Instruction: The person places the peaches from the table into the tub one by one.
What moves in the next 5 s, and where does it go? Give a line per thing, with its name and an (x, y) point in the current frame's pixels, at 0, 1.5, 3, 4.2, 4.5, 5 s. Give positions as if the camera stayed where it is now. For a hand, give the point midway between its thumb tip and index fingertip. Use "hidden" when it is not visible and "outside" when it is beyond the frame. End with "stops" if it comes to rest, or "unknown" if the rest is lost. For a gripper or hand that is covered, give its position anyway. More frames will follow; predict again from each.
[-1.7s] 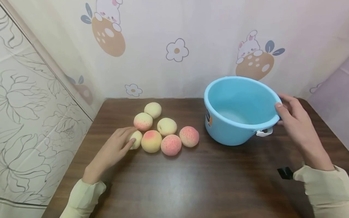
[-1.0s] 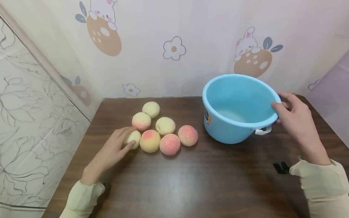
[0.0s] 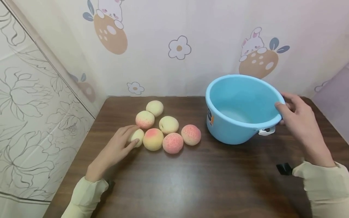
pale yellow peach: (135, 137) (138, 131) (179, 112) (227, 97) (239, 99) (245, 104)
left hand: (143, 134) (144, 129) (189, 111) (238, 96) (250, 99) (256, 106)

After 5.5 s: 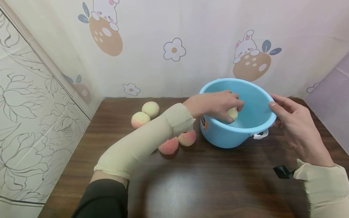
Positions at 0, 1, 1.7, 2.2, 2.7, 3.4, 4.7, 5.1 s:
pale yellow peach: (230, 113) (219, 117) stops
left hand: (242, 116) (235, 114) (234, 113) (232, 105) (227, 102) (210, 105) (201, 135) (202, 142)

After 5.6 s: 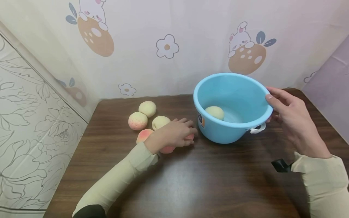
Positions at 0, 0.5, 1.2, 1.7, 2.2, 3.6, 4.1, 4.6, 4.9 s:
pink speckled peach: (185, 134) (186, 134) (182, 125) (181, 112) (190, 101) (226, 112) (223, 116) hidden hidden
left hand: (200, 139) (200, 139) (194, 129) (192, 115) (201, 103) (238, 118) (232, 121) (230, 122) (228, 122)

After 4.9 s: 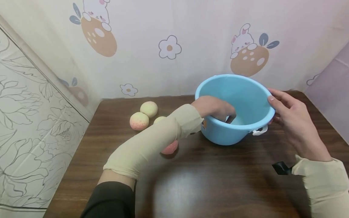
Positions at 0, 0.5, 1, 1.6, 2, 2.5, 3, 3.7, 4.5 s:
left hand: (230, 123) (230, 124) (237, 117) (232, 110) (227, 105) (219, 106) (211, 114) (205, 127) (186, 142)

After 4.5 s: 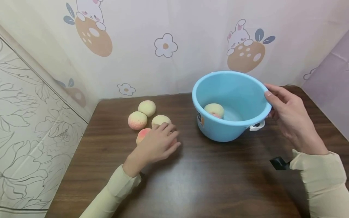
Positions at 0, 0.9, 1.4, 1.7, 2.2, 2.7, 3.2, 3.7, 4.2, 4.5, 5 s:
deep pink speckled peach: hidden (169, 144) (170, 144) (171, 145) (172, 145) (173, 144) (177, 137) (178, 125) (179, 117) (182, 110) (196, 100)
left hand: (184, 139) (183, 147) (183, 147) (185, 148) (187, 149) (187, 146) (190, 140) (191, 127) (193, 119) (197, 111) (211, 101)

